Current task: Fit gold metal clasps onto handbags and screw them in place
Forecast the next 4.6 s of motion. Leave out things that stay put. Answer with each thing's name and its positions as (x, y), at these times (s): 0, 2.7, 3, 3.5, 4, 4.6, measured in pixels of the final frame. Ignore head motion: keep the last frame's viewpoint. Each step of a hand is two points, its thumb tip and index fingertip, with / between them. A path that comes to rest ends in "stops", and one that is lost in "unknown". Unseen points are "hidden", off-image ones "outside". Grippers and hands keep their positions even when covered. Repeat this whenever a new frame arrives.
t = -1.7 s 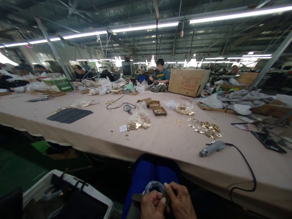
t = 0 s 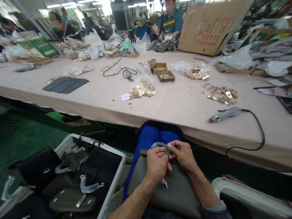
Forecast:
olive green handbag: (164, 184) (164, 159) (165, 166) (158, 183) stops
gold metal clasp plate: hidden hidden (155, 97) (165, 141) (163, 148) (165, 147)
left hand: (170, 155)/(170, 152) (163, 150)/(160, 151) (161, 150)/(162, 151) (164, 149)/(165, 148) (163, 151)/(166, 147) (166, 151)/(166, 146)
right hand: (167, 146)/(168, 149) (157, 101)/(154, 101) (156, 99)/(155, 99) (169, 139)/(167, 140) (164, 146)/(164, 150) (169, 142)/(169, 146)

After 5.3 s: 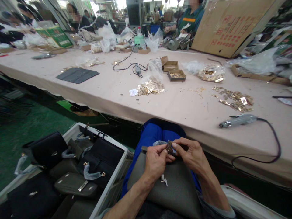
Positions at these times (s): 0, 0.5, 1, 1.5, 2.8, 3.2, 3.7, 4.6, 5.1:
left hand: (171, 148)/(173, 145) (169, 149)/(173, 144) (171, 149)/(173, 145) (170, 150)/(173, 145) (171, 152)/(171, 147) (172, 153)/(175, 149) (173, 155)/(176, 149) (172, 153)/(174, 149) (173, 148)/(174, 155)
right hand: (173, 145)/(172, 147) (173, 144)/(172, 148) (172, 142)/(170, 144) (171, 143)/(169, 144) (172, 149)/(169, 148) (177, 151)/(171, 145) (177, 151)/(171, 146) (173, 147)/(169, 148) (168, 143)/(168, 149)

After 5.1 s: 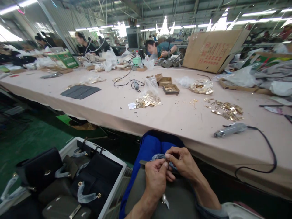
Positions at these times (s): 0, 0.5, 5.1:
gray corded electric screwdriver: (232, 130) (232, 130) (216, 107)
right hand: (165, 155)/(166, 160) (166, 153)/(166, 160) (216, 98)/(216, 103)

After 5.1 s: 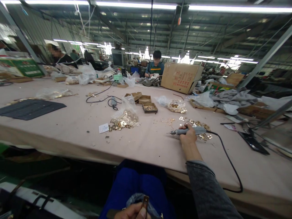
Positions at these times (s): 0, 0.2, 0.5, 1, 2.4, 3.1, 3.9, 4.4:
gray corded electric screwdriver: (190, 131) (196, 137) (193, 176) (185, 196) (179, 208) (179, 209) (166, 208) outside
gold metal clasp plate: hidden (144, 208) (143, 212) (143, 213) (140, 218) (140, 218) outside outside
right hand: (189, 121)/(189, 126) (193, 125)/(195, 129) (184, 161)/(188, 162) (168, 180)/(174, 181) (160, 189)/(166, 186) (159, 190)/(165, 190) (140, 198)/(148, 193) outside/(146, 210)

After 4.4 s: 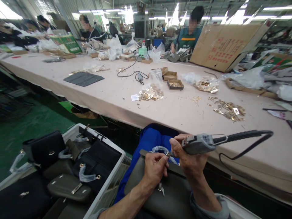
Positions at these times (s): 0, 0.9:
gray corded electric screwdriver: (194, 145) (249, 156)
gold metal clasp plate: (167, 155) (171, 148)
left hand: (169, 155)/(170, 166) (172, 152)/(174, 149)
right hand: (172, 141)/(176, 140) (242, 144)/(243, 147)

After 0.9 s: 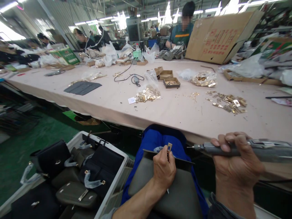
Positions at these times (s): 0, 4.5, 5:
gray corded electric screwdriver: (244, 150) (213, 97) (213, 98)
right hand: (236, 138)/(239, 141) (211, 91)/(215, 94) (211, 91)/(215, 94)

